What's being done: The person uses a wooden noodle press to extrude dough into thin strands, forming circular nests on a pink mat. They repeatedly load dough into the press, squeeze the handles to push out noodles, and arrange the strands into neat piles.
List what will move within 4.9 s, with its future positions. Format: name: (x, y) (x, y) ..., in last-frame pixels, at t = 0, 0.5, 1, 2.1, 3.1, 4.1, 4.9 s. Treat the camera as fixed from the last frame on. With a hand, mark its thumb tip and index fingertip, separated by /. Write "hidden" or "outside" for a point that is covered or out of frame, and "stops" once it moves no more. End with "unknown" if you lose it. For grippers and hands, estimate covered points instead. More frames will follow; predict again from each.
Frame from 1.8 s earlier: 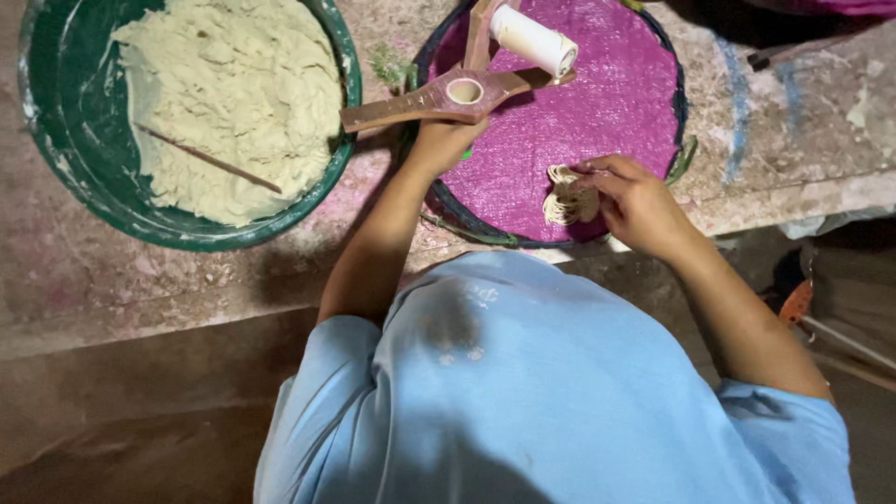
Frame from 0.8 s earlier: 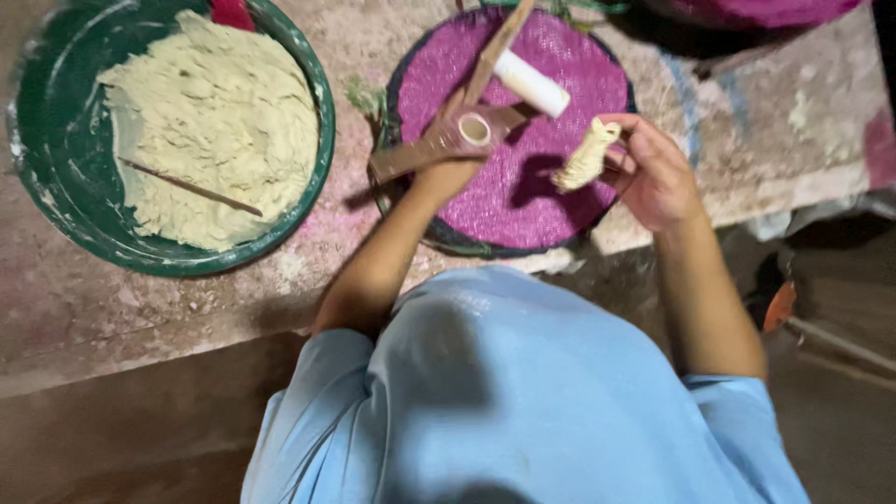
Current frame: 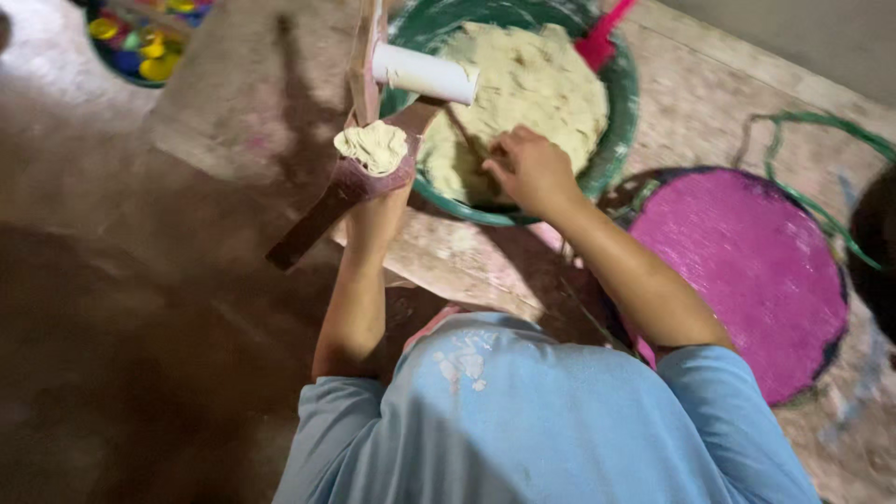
wooden press half with dough barrel: (374, 161) (358, 105) (404, 58) (476, 138) (450, 123) (458, 89) (469, 155)
wooden press half with white plunger: (378, 62) (361, 21) outside (544, 76) (512, 57) outside (538, 113)
flat wooden stick with pink tip: (469, 137) (527, 101) (560, 158) (537, 159) (527, 140) (548, 152) (499, 191)
clump of dough strands: (372, 146) (361, 92) (414, 40) (493, 130) hidden hidden hidden
left hand: (412, 158)/(404, 145) (385, 111)/(364, 60) (444, 49)/outside (482, 136)/(485, 54) (468, 124)/(483, 74) (454, 75)/(454, 17) (483, 174)/(507, 112)
right hand: (485, 166)/(494, 150) (525, 102)/(538, 101) (547, 148)/(540, 133) (531, 143)/(531, 140) (574, 139)/(567, 124) (531, 163)/(533, 129) (519, 183)/(498, 146)

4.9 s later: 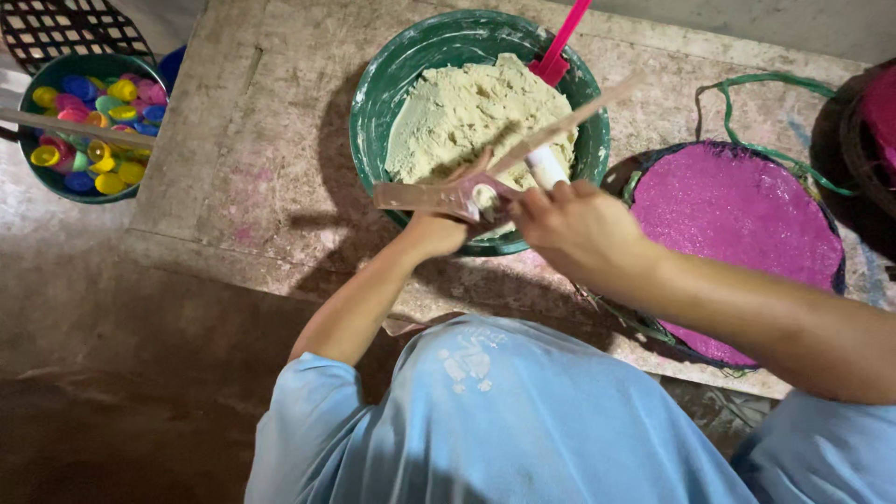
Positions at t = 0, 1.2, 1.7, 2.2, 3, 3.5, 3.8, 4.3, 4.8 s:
wooden press half with dough barrel: (476, 199) (659, 284) (774, 281) (783, 288) (759, 261) (767, 257) (738, 253) (763, 234) (804, 229)
wooden press half with white plunger: (532, 146) (889, 291) outside (852, 278) (806, 250) (817, 248) (787, 248) (812, 236) (872, 232)
flat wooden stick with pink tip: (501, 220) (466, 174) stops
left hand: (492, 213)/(503, 151) (677, 314)/(703, 277) (790, 320)/(802, 299) (734, 175)/(799, 156) (703, 153)/(726, 162) (715, 146)/(746, 161) (674, 156)/(713, 167) (685, 277)/(692, 228) (639, 239)/(634, 200)
right hand: (546, 219)/(514, 190) outside outside (873, 316)/(798, 344) (832, 283)/(801, 325) (837, 281)/(817, 324) (847, 276)/(810, 304) (854, 272)/(802, 295) outside/(828, 291)

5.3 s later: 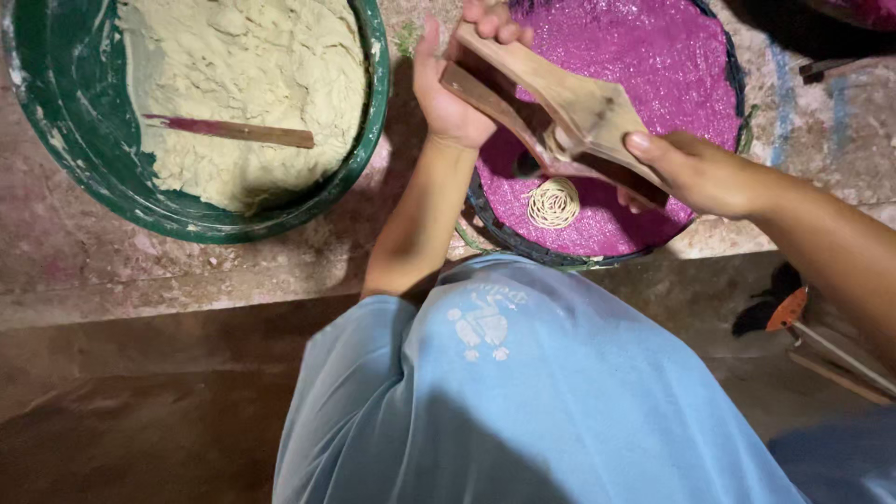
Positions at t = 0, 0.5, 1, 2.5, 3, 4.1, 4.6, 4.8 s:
wooden press half with dough barrel: (550, 147) (537, 128) (547, 121) (543, 49) (550, 37) (595, 19) (616, 7) outside
wooden press half with white plunger: (595, 118) (580, 103) (587, 90) (577, 14) outside outside outside outside
right hand: (633, 141)/(621, 194) (616, 130)/(624, 179) (625, 121)/(633, 165) (609, 27)/(618, 84) (620, 12)/(633, 69) outside/(653, 64) outside/(688, 40) outside/(673, 9)

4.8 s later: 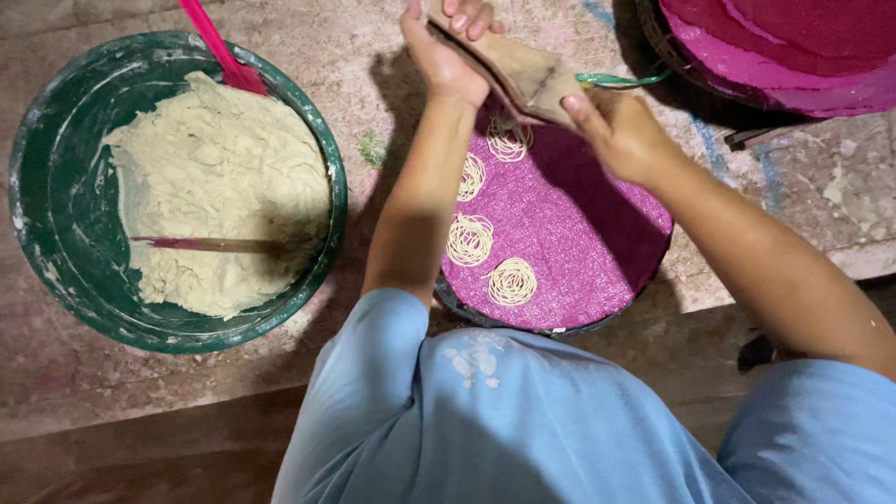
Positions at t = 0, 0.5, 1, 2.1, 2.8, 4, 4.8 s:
wooden press half with dough barrel: (518, 109) (537, 100) (565, 79) (164, 489) (57, 348) (53, 279) (19, 360)
wooden press half with white plunger: (543, 84) (563, 75) (599, 63) outside (2, 272) (5, 177) outside
left hand: outside/(450, 23) (444, 2)/(490, 2) (516, 86)/(504, 55) outside/(235, 471) (110, 345)/(60, 322) (107, 286)/(97, 278) (68, 333)/(7, 298)
right hand: (570, 99)/(580, 126) (595, 93)/(607, 114) (627, 89)/(629, 125) outside (209, 253)/(170, 232) (184, 236)/(123, 202) (18, 351)/(19, 342)

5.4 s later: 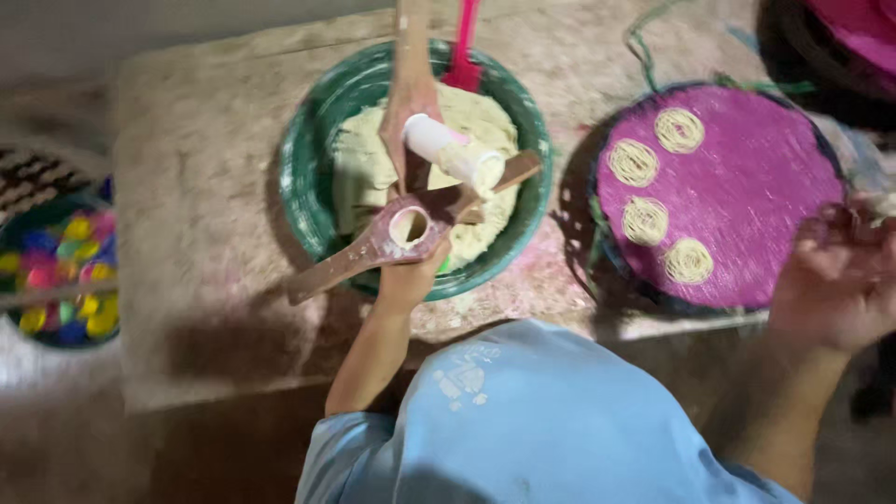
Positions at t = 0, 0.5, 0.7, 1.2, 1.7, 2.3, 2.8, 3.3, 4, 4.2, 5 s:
wooden press half with dough barrel: (409, 228) (542, 242) (520, 241) (320, 238) (309, 238) (312, 234) (382, 224) (430, 225) (414, 225) (399, 226) (351, 184)
wooden press half with white plunger: (416, 123) (621, 175) (595, 165) (291, 147) (271, 162) (279, 158) (400, 136) (477, 166) (467, 162) (441, 141) (342, 89)
flat wooden stick with pink tip: (433, 222) (433, 222) (433, 222) (409, 217) (391, 163) (405, 242) (486, 201) (461, 235) (441, 237) (425, 210) (435, 176)
left hand: (447, 239)/(435, 217) (563, 282)/(561, 262) (538, 274)/(535, 252) (359, 225)/(334, 206) (341, 219)/(314, 199) (344, 220)/(327, 209) (414, 201)/(382, 161) (457, 236)/(438, 187) (446, 239)/(428, 183) (427, 222)/(393, 166) (374, 175)/(344, 134)
right hand: (895, 261)/(882, 236) (742, 338)/(667, 306) (788, 358)/(725, 317) (447, 212)/(451, 208) (430, 178)/(407, 158) (445, 257)/(456, 256) (529, 209)/(500, 199) (490, 235)/(478, 221) (487, 240)/(481, 224) (483, 219)/(479, 206) (461, 210)/(441, 187)

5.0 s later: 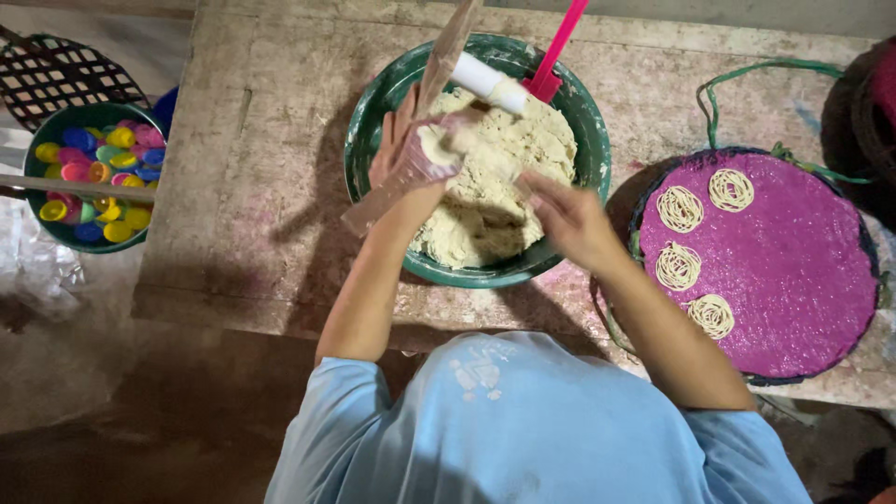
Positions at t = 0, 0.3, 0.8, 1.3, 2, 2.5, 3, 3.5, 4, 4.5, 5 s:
wooden press half with dough barrel: (427, 153) (433, 135) (414, 149) (493, 236) (757, 353) (871, 288) (816, 250) (837, 248) (824, 232) (852, 249) (866, 323)
wooden press half with white plunger: (448, 62) (456, 58) (478, 80) (605, 184) outside outside (859, 242) (883, 238) (873, 224) outside outside
flat wooden stick with pink tip: (501, 168) (493, 173) (545, 121) (507, 165) (463, 215) stops
left hand: (449, 151)/(437, 103) (444, 158)/(445, 112) (435, 181)/(450, 159) (492, 266)/(514, 245) (784, 395)/(804, 357) (837, 154)/outside (781, 136)/(793, 146) (783, 129)/(800, 141) (761, 157)/(769, 195) (820, 224)/(805, 195) (854, 199)/(877, 220)
right hand: (524, 204)/(512, 177) (535, 195)/(525, 163) (578, 159)/(570, 129) (650, 207)/(598, 131) (895, 402)/outside outside/(857, 325) (892, 268)/(848, 312) outside/(872, 311) outside/(878, 288) outside/(880, 306) outside/(889, 397)

